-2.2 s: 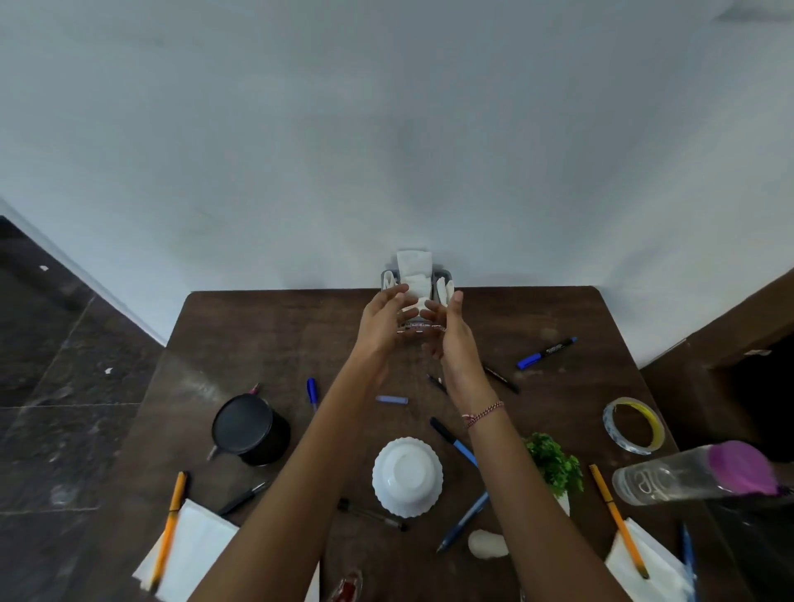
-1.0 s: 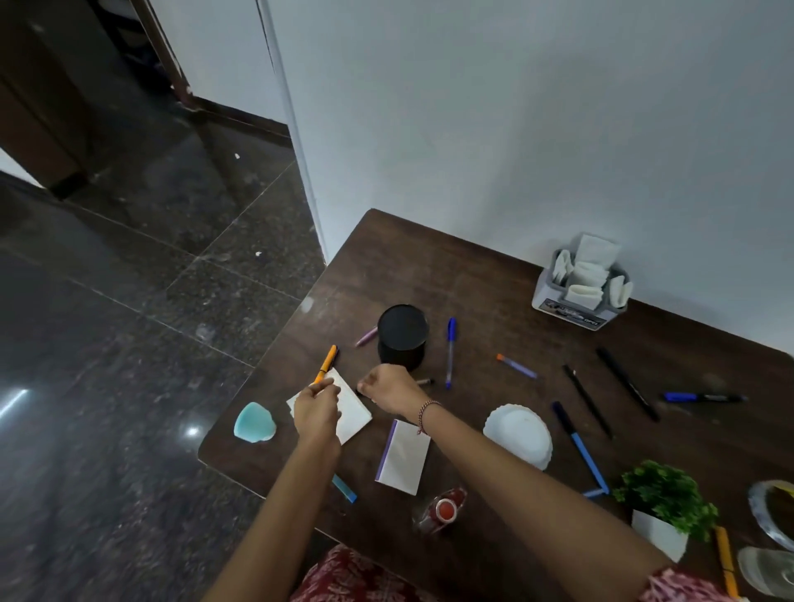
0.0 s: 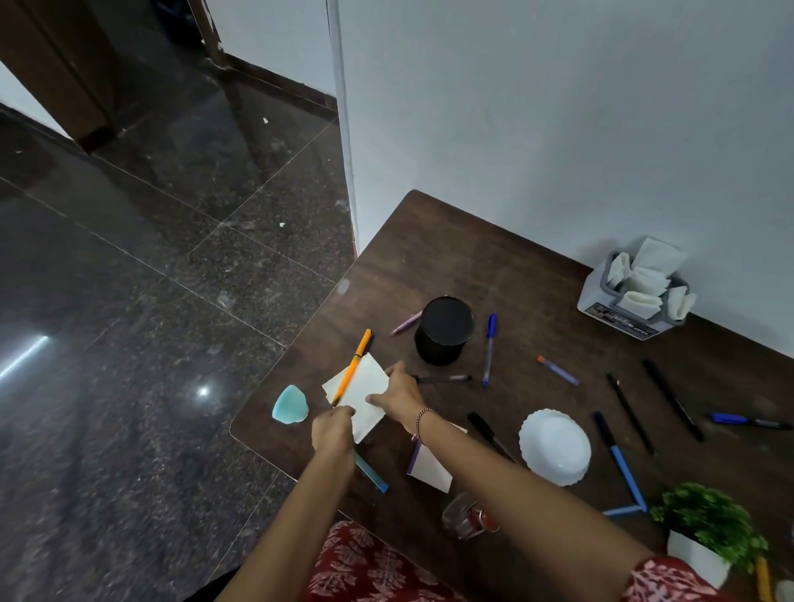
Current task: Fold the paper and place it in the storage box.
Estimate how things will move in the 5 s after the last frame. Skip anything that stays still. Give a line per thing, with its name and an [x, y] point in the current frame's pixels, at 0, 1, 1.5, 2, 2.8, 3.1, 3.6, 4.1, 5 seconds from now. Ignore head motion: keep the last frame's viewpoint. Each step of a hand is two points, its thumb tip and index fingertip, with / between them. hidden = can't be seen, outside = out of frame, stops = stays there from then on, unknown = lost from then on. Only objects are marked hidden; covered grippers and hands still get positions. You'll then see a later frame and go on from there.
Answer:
white paper napkin: [361, 393] [421, 388] [500, 398] [580, 407] [625, 403] [643, 376] [699, 297] [698, 254] [669, 277]
left hand: [354, 411]/[351, 415] [404, 381]/[379, 373] [474, 396]/[457, 358] [549, 400]/[535, 376] [594, 384]/[586, 363] [616, 368]/[605, 339] [667, 296]/[664, 287] [674, 259]/[667, 252] [629, 274]/[643, 270]
right hand: [366, 397]/[387, 374] [425, 371]/[428, 370] [532, 356]/[508, 369] [593, 411]/[592, 396] [674, 396]/[652, 390] [638, 383]/[633, 381] [680, 314]/[699, 296] [697, 271]/[703, 267] [680, 286]/[681, 275]

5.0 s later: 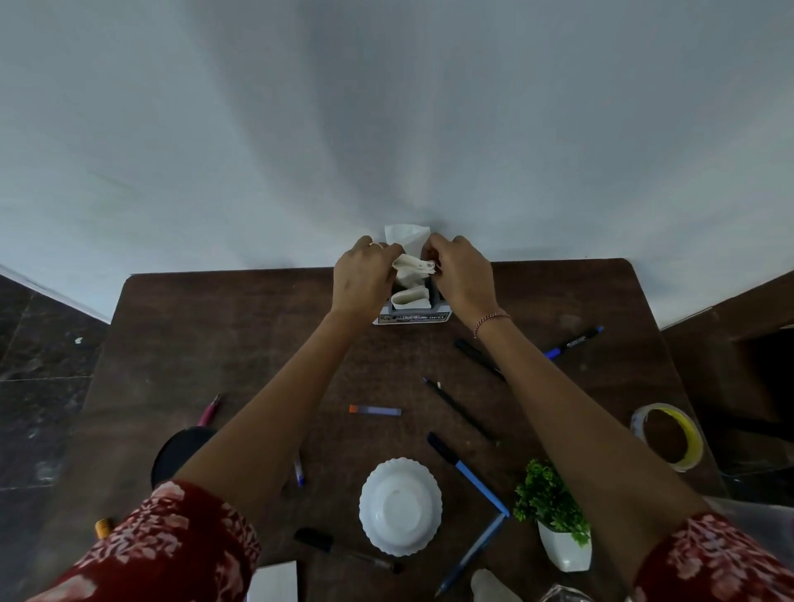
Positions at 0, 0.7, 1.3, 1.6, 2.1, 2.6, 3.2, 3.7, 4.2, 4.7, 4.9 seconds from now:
white paper napkin: [413, 267] [439, 247] [421, 275] [418, 275] [415, 270] [409, 279] stops
left hand: [382, 277]/[391, 268] [391, 263]/[395, 245] [380, 238]/[379, 225] [384, 254]/[383, 232] [410, 292]/[404, 267] [395, 270]/[392, 269] [386, 274]/[383, 252] [380, 334]/[377, 306] [405, 459]/[397, 458] outside outside
right hand: [434, 265]/[429, 254] [444, 252]/[448, 244] [432, 275]/[431, 264] [441, 270]/[431, 263] [430, 276]/[428, 264] [421, 281]/[429, 276] [423, 284]/[428, 257] [425, 347]/[436, 336] [443, 468]/[446, 459] outside outside

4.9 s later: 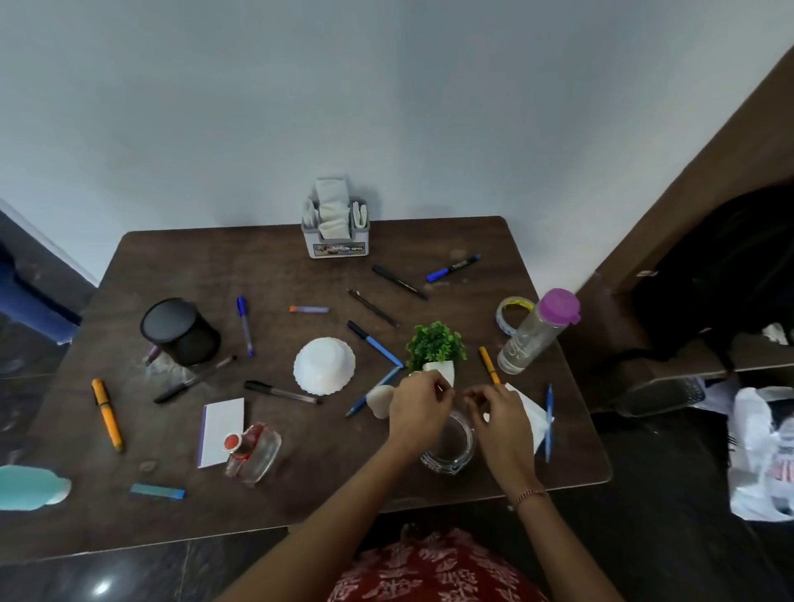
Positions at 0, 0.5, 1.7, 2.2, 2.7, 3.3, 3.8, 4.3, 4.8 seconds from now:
white paper napkin: [530, 416] [517, 418] [502, 415] [465, 369] [395, 311] [343, 285] [328, 278] [350, 234] [345, 225]
left hand: [447, 387]/[447, 387] [489, 419]/[484, 420] [473, 425]/[478, 423] [442, 361]/[442, 359] [373, 302]/[370, 299] [309, 273]/[320, 267] [311, 266]/[306, 251] [307, 242]/[310, 238] [322, 223]/[322, 217]
right hand: [468, 399]/[465, 397] [519, 450]/[522, 426] [509, 414]/[506, 406] [469, 382]/[471, 367] [407, 304]/[409, 297] [356, 280]/[344, 272] [358, 252]/[343, 247] [348, 233]/[353, 222] [350, 229]/[345, 219]

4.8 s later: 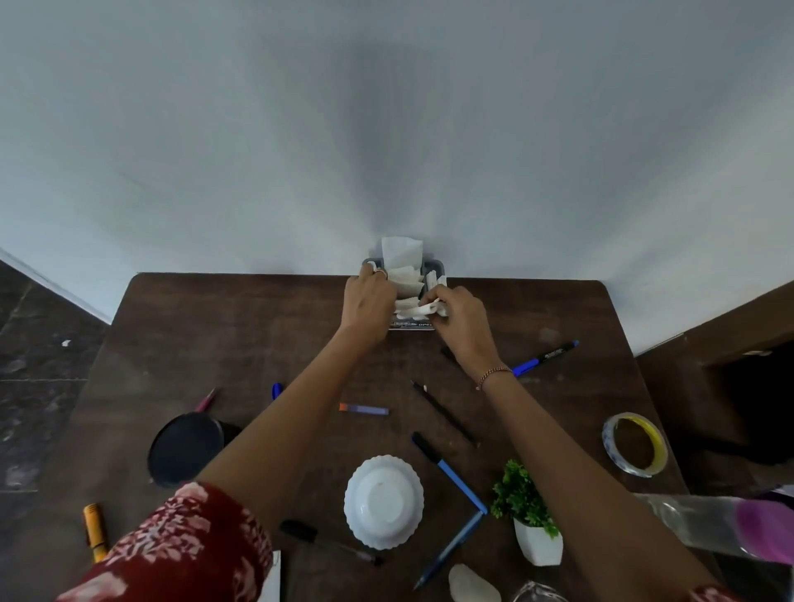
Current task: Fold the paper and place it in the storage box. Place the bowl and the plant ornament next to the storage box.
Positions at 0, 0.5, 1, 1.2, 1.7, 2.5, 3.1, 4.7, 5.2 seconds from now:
white paper napkin: [421, 309] [409, 302] [409, 297] stops
left hand: [388, 299]/[387, 289] [396, 282]/[394, 279] [391, 288]/[395, 276] [396, 298]/[396, 286] [392, 303]/[397, 284] [384, 356]/[372, 315] [385, 462]/[368, 419] [354, 491]/[350, 488] [338, 484]/[341, 487]
right hand: [429, 319]/[423, 306] [414, 310]/[406, 292] [416, 309]/[418, 287] [420, 304]/[413, 287] [417, 315]/[420, 295] [427, 365]/[427, 347] [434, 476]/[430, 449] [413, 485]/[422, 516] [402, 487]/[416, 493]

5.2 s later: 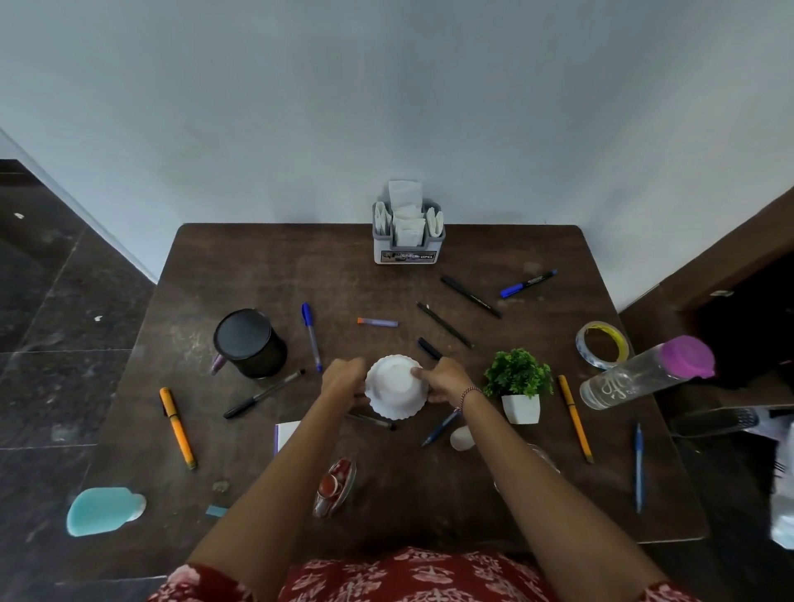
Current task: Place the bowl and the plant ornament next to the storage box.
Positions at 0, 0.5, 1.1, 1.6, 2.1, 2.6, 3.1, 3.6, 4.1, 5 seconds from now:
white scalloped bowl: [396, 386] [396, 383] [391, 375] [403, 325] [421, 315] [457, 286] [477, 247] [473, 227] [480, 228] [480, 228]
left hand: [361, 366]/[363, 373] [365, 383]/[363, 384] [361, 362]/[363, 369] [365, 319]/[377, 321] [388, 314]/[388, 305] [429, 299]/[423, 294] [457, 267]/[449, 266] [454, 247]/[450, 246] [453, 251]/[453, 255] [497, 361]/[499, 363]
right hand: [412, 369]/[423, 378] [410, 372]/[425, 379] [410, 366]/[415, 372] [437, 300]/[423, 320] [444, 324]/[455, 302] [486, 289]/[481, 283] [495, 259]/[498, 255] [488, 247]/[490, 242] [502, 248]/[504, 243] [530, 365]/[545, 360]

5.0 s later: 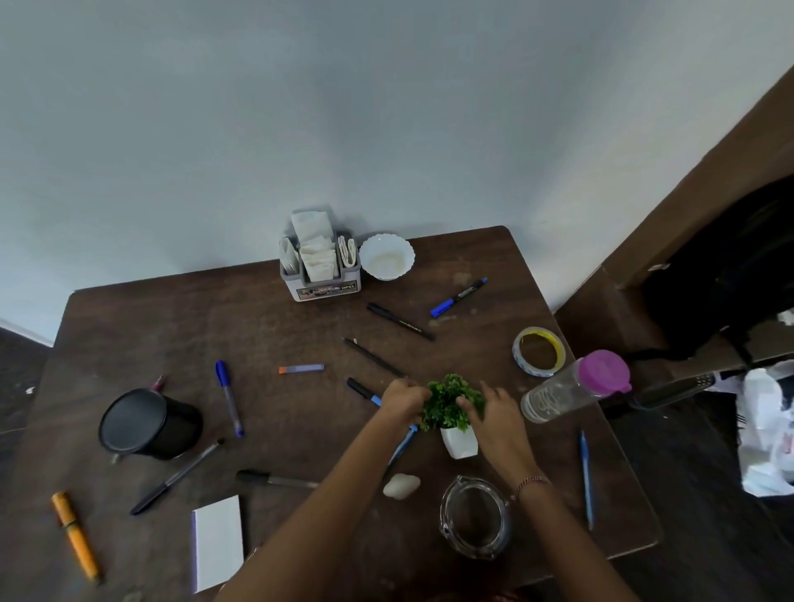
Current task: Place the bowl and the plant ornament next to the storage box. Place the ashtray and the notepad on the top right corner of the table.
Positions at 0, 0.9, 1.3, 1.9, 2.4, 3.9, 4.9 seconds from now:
small green plant in white pot: [452, 413] [448, 379] [423, 323] [392, 227] [387, 241] [388, 237] [390, 248]
left hand: [427, 395]/[428, 398] [415, 369]/[418, 369] [412, 310]/[410, 320] [382, 237]/[378, 235] [380, 237]/[378, 238] [373, 245]/[379, 247] [467, 433]/[458, 434]
right hand: [458, 397]/[477, 384] [467, 400]/[461, 374] [441, 326]/[435, 308] [404, 226]/[402, 215] [402, 238]/[398, 229] [412, 231]/[401, 225] [492, 453]/[488, 433]

